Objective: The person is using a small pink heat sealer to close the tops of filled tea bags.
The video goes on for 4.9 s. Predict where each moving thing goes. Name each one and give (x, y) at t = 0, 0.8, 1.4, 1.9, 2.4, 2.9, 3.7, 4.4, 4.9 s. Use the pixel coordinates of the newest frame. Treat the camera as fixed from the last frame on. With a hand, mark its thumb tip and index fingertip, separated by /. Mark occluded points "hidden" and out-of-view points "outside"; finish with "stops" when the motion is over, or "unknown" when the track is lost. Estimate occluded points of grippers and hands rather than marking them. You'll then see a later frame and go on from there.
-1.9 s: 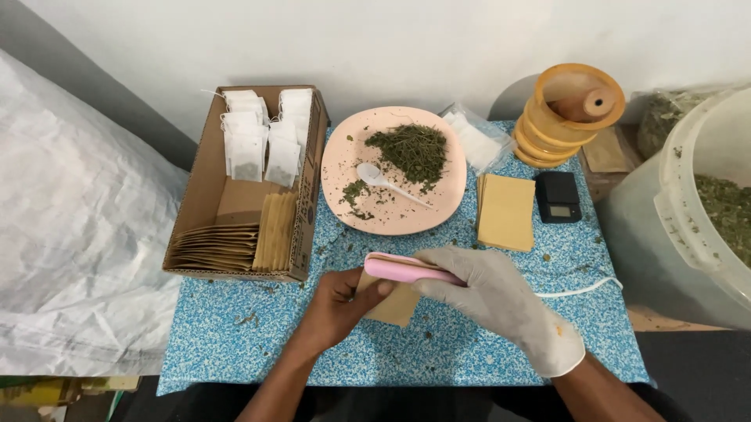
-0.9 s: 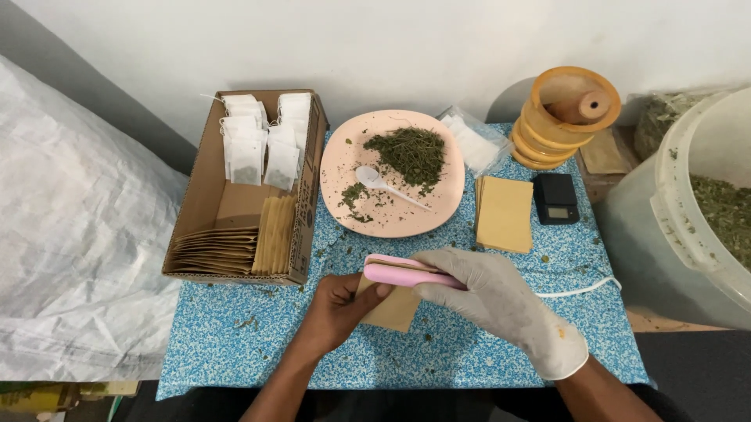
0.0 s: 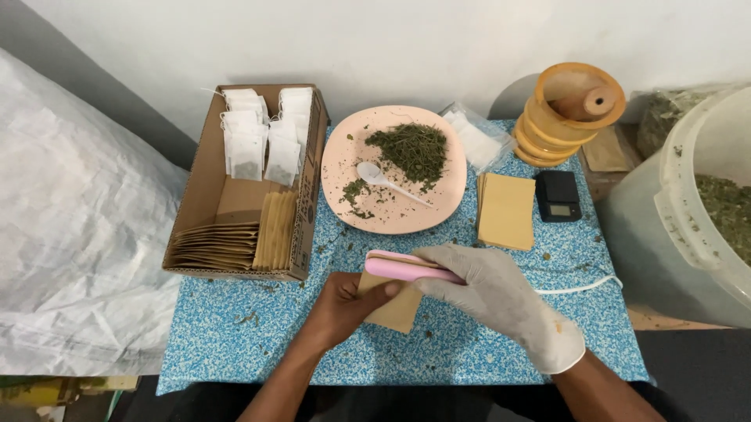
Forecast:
left hand: (395, 289)/(393, 306) (386, 280)/(374, 307) (384, 278)/(389, 299) (400, 295)/(391, 306) (401, 295)/(389, 310) (388, 281)/(383, 307) (392, 290)/(387, 232) (393, 297)/(421, 290) (387, 288)/(391, 280)
right hand: (419, 284)/(410, 255) (414, 283)/(407, 262) (415, 280)/(408, 256) (415, 284)/(410, 255) (416, 283)/(408, 257) (416, 283)/(408, 258) (413, 279)/(411, 251) (406, 296)/(408, 277) (410, 288)/(404, 269)

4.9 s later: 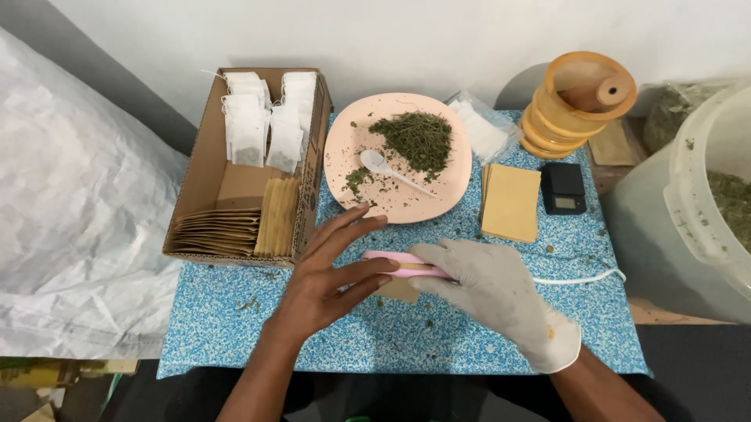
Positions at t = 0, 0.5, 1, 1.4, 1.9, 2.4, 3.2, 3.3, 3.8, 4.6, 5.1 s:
pink heat sealer: (429, 267) (449, 249) (438, 255) (436, 256) (432, 259) (430, 258) (423, 273) (423, 272) (443, 248) (473, 224) (458, 257)
brown paper pouch: (394, 284) (404, 270) (395, 277) (393, 282) (391, 286) (392, 283) (393, 284) (393, 282) (400, 271) (350, 245) (201, 197)
left hand: (391, 278)/(396, 270) (353, 257)/(358, 239) (408, 288)/(410, 282) (408, 287)/(408, 286) (394, 277)/(399, 273) (392, 275)/(397, 271) (398, 285)/(418, 280) (397, 286)/(406, 279) (381, 268)/(392, 247) (325, 245)/(333, 235) (177, 194)/(179, 186)
right hand: (414, 279)/(408, 259) (439, 261)/(437, 232) (425, 270)/(420, 239) (423, 271)/(416, 240) (418, 276)/(412, 243) (418, 271)/(411, 242) (403, 290)/(410, 268) (405, 290)/(413, 268) (436, 264)/(431, 230) (462, 249)/(464, 203) (439, 275)/(445, 241)

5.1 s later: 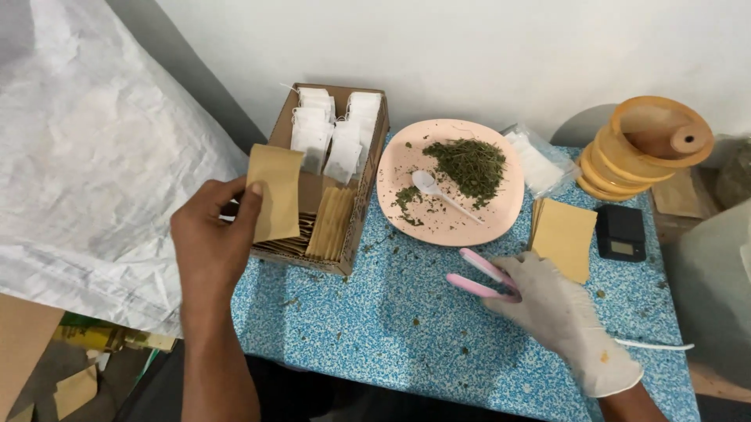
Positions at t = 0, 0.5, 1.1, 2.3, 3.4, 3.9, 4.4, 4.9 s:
brown paper pouch: (275, 193) (303, 206) (321, 212) (323, 220) (326, 221) (329, 221) hidden hidden
left hand: (257, 188)/(257, 182) (291, 197)/(294, 207) (309, 205)/(307, 184) (311, 227)/(313, 210) (327, 227)/(330, 217) (328, 219)/(326, 215) (332, 223)/(333, 210) (419, 275)/(430, 257)
right hand: (481, 300)/(490, 267) (477, 306)/(489, 271) (477, 305)/(490, 278) (476, 305)/(490, 273) (481, 304)/(488, 267) (483, 303)/(491, 265) (445, 299)/(452, 262) (408, 353)/(402, 301)

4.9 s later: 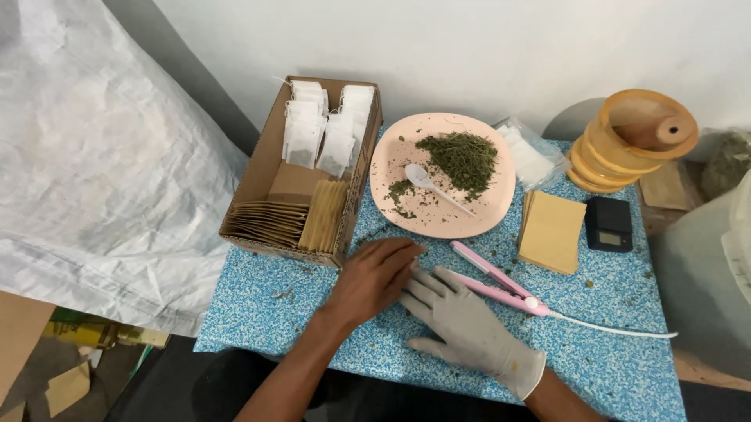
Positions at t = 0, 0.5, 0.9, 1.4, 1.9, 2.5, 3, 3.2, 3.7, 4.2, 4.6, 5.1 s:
left hand: (412, 267)/(422, 249) (397, 264)/(410, 246) (403, 255)/(407, 243) (378, 254)/(370, 254) (343, 153)/(323, 151) (340, 155)/(330, 151) (344, 148)/(329, 135) (345, 147)/(333, 119) (346, 140)/(336, 135) (342, 138)/(334, 139) (335, 133)/(330, 132) (334, 128)/(330, 130)
right hand: (401, 343)/(395, 293) (410, 332)/(394, 294) (409, 329)/(396, 294) stops

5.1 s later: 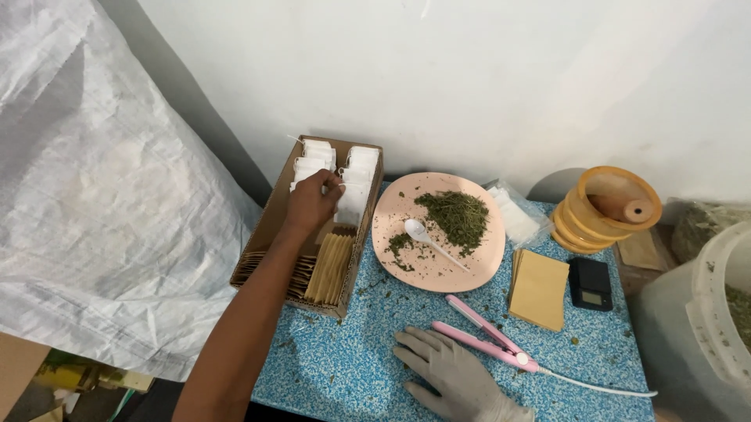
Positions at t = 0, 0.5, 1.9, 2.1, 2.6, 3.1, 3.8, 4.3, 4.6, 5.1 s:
white filled tea bag: (350, 204) (349, 205) (355, 204) (384, 225) (440, 345) (441, 340) (430, 343) (432, 343) (415, 325) (417, 321)
left hand: (342, 186)/(338, 187) (336, 185)/(341, 175) (352, 172)/(355, 175) (374, 217)/(380, 213) (436, 314)/(444, 306) (423, 339)/(431, 326) (433, 356)/(424, 305) (437, 353)/(424, 290) (422, 341)/(401, 280) (422, 332)/(404, 280)
right hand: (402, 385)/(389, 349) (402, 384)/(389, 349) (404, 384)/(389, 352) (441, 339)/(436, 343) (452, 324)/(437, 317) (452, 322)/(441, 311) (444, 327)/(438, 312) (451, 331)/(449, 309) (472, 348)/(492, 311) (463, 350)/(478, 311)

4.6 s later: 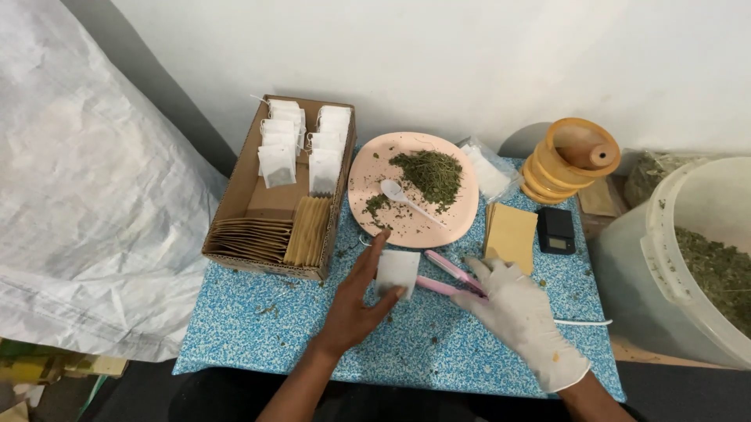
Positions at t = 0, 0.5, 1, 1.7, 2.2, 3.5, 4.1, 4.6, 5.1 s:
pink heat sealer: (465, 282) (465, 282) (489, 281) (472, 276) (478, 279) stops
white filled tea bag: (397, 273) (397, 270) (416, 280) (419, 289) (421, 291) stops
left hand: (402, 291)/(379, 234) (402, 283)/(382, 235) (423, 299)/(412, 245) (425, 301)/(420, 252) (428, 303)/(424, 252) (426, 299)/(424, 277) (420, 295)/(419, 282) (417, 292)/(418, 288) (416, 291)/(417, 287)
right hand: (449, 295)/(466, 260) (441, 299)/(453, 262) (456, 293)/(451, 268) (430, 295)/(430, 268) (431, 292)/(431, 268) (433, 298)/(429, 281) (437, 304)/(432, 269) (440, 300)/(429, 276) (439, 298)/(428, 279)

